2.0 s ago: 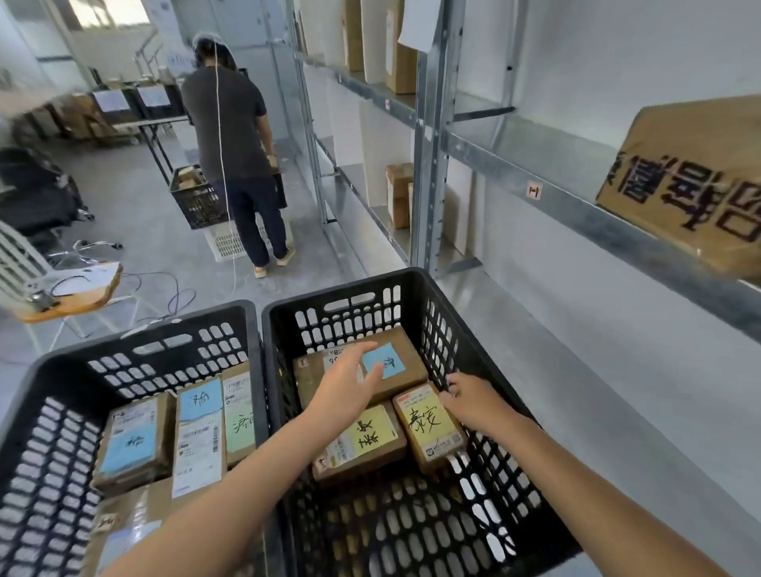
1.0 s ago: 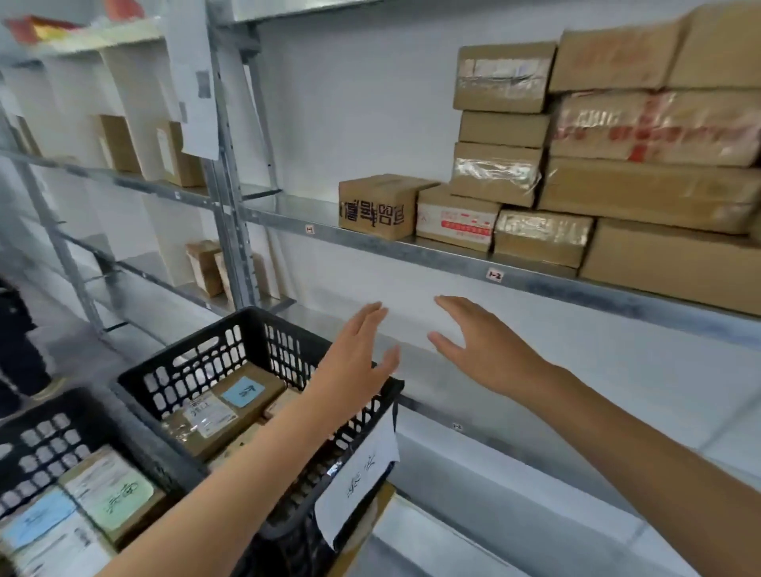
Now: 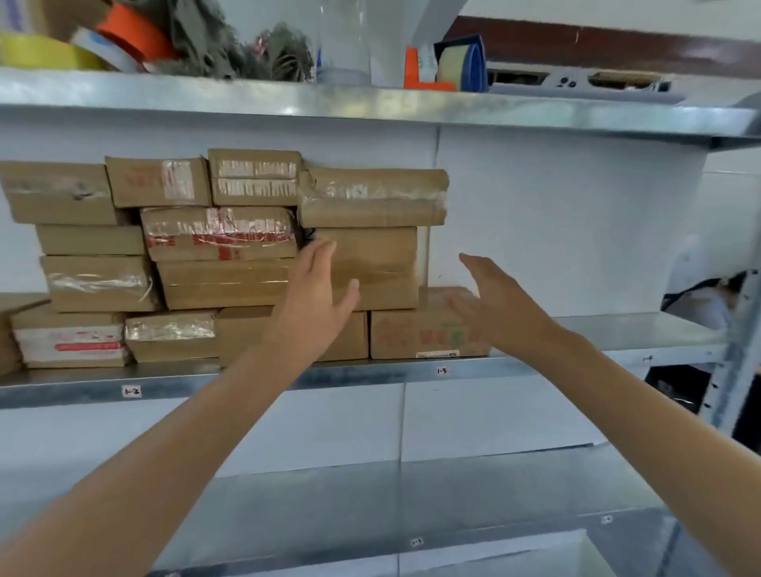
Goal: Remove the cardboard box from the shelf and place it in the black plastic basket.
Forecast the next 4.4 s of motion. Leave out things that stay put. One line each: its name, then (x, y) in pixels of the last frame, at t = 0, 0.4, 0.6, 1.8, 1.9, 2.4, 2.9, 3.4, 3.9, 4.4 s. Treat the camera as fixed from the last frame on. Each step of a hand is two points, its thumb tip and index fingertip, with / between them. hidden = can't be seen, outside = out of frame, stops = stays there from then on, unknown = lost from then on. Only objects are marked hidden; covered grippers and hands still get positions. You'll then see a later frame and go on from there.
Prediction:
flat cardboard box with yellow note: (373, 198) (378, 196) (384, 196) (194, 455) (144, 486) outside outside outside outside hidden
left hand: (356, 280)/(332, 239) (335, 209)/(322, 201) (335, 197)/(312, 186) (63, 510)/(79, 502) outside/(7, 560) outside outside outside outside unknown
right hand: (448, 294)/(461, 255) (426, 189)/(433, 189) (428, 189)/(436, 183) (265, 448)/(276, 404) (218, 483)/(236, 426) outside outside outside outside unknown

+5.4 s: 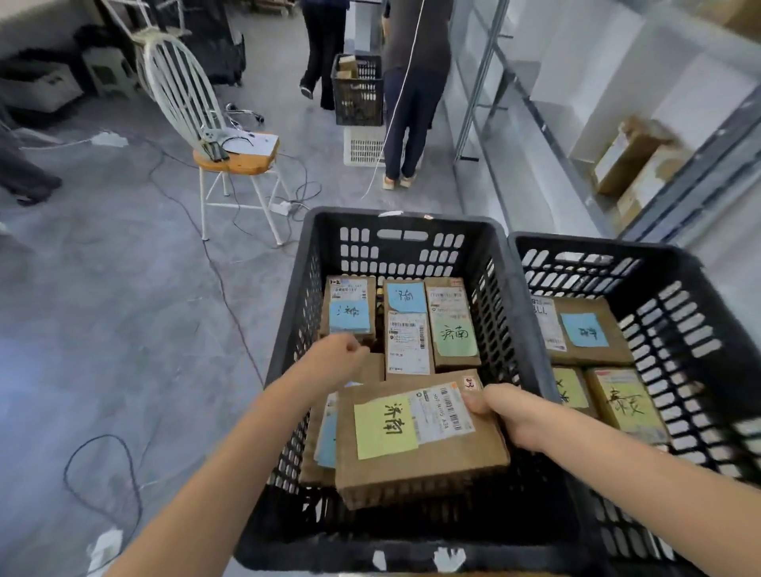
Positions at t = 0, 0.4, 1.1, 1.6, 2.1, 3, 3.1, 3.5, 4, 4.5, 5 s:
flat cardboard box with yellow note: (420, 435) (432, 450) (434, 456) (430, 447) stops
left hand: (370, 346)/(364, 352) (383, 413)/(369, 399) (389, 412)/(373, 399) (433, 328)/(434, 318) (597, 286)/(600, 230) unknown
right hand: (467, 410)/(458, 410) (474, 428)/(493, 390) (428, 496)/(428, 381) (455, 358)/(458, 328) (590, 313)/(619, 256) unknown

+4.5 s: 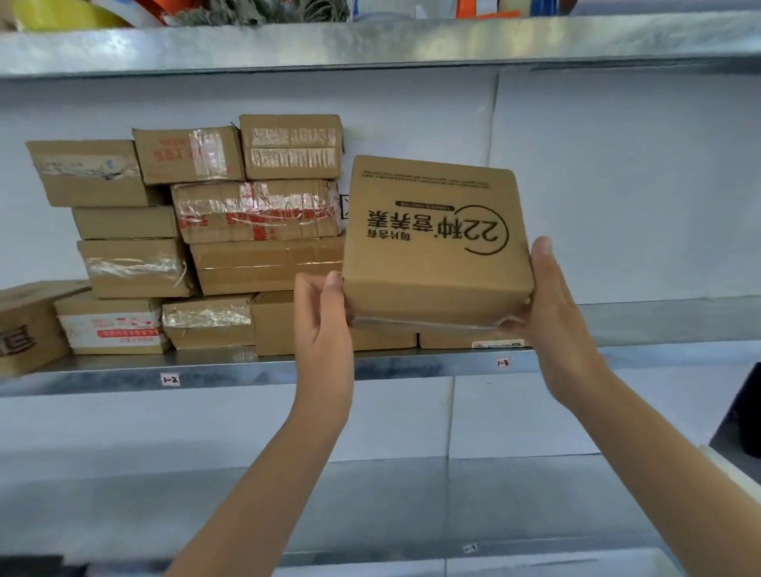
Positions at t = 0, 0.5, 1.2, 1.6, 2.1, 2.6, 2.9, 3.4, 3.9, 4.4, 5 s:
square cardboard box with green note: (435, 242) (301, 314) (200, 355) (143, 405) outside hidden hidden hidden hidden hidden hidden
left hand: (333, 277)/(348, 296) (187, 323)/(238, 320) (37, 360)/(86, 336) outside/(6, 469) outside unknown
right hand: (546, 239)/(497, 248) (349, 356)/(355, 293) (246, 408)/(292, 293) (246, 350)/(245, 351) outside unknown

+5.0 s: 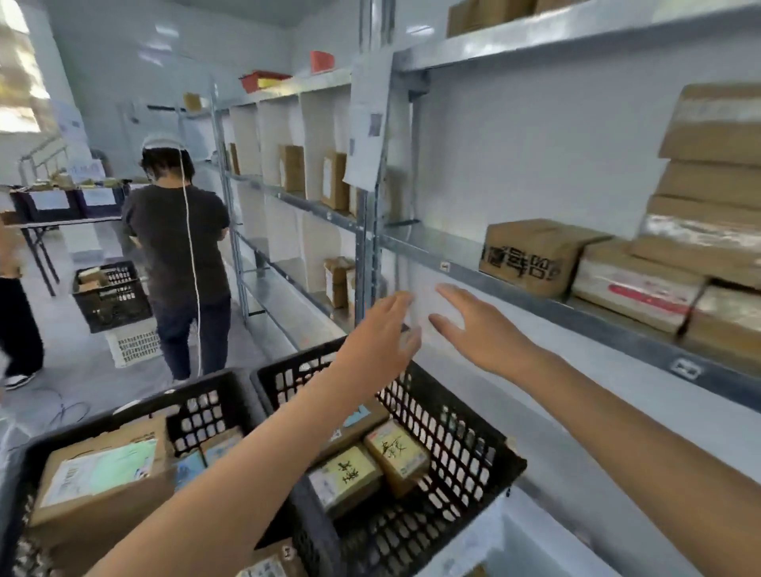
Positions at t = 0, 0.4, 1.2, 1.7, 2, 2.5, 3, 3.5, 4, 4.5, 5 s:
left hand: (422, 325)/(414, 288) (705, 311)/(711, 275) outside outside outside outside unknown
right hand: (429, 313)/(435, 281) (723, 305)/(709, 269) outside outside unknown

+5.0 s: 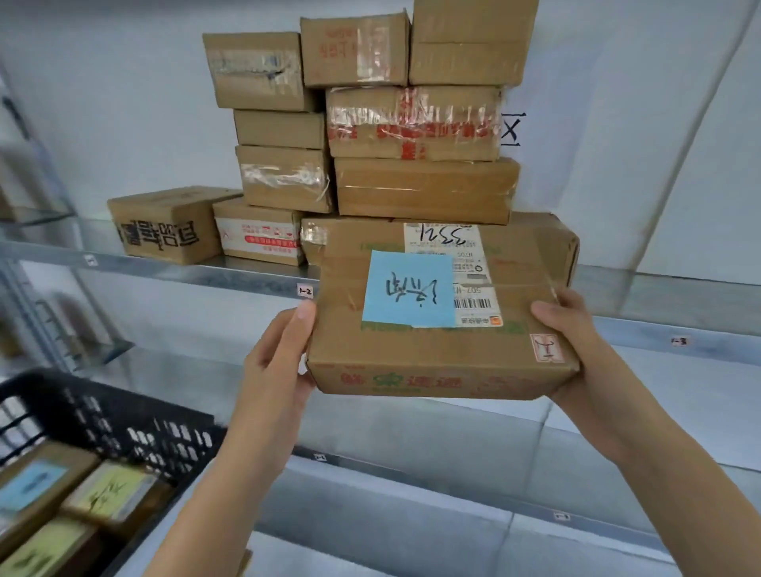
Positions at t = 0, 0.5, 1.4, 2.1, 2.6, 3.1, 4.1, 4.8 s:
red and green printed cardboard box with blue note: (440, 309) (86, 407) outside outside outside outside outside hidden
left hand: (309, 301)/(335, 308) outside unknown
right hand: (532, 311)/(527, 281) (204, 351)/(190, 330) outside outside outside outside outside outside

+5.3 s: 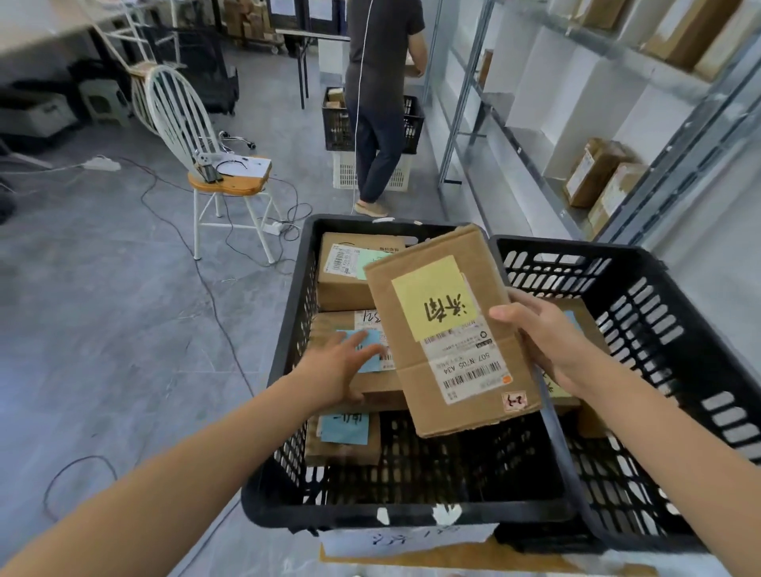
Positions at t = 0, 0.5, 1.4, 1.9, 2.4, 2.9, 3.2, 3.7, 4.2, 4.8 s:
flat cardboard box with yellow note: (452, 330) (455, 317) (446, 315) (451, 366) (428, 448) (414, 461) (414, 461) (417, 459) (421, 457) (419, 453)
red and green printed cardboard box with blue note: (359, 357) (358, 357) (378, 356) stops
left hand: (361, 400)/(381, 345) (366, 373)/(369, 341) (428, 344)/(408, 318) (356, 311)/(367, 344) (335, 302)/(353, 315) (384, 399)/(402, 349) (375, 390)/(405, 345) (383, 387)/(405, 361) (395, 428)/(397, 360) (391, 410)/(397, 355)
right hand: (489, 318)/(475, 296) (487, 302)/(474, 308) (469, 297)/(481, 286) (469, 375)/(464, 319) (426, 440)/(391, 376) (454, 442)/(403, 394) (440, 431)/(372, 400) (400, 455)/(378, 411) (422, 433)/(439, 411) (448, 425)/(445, 418)

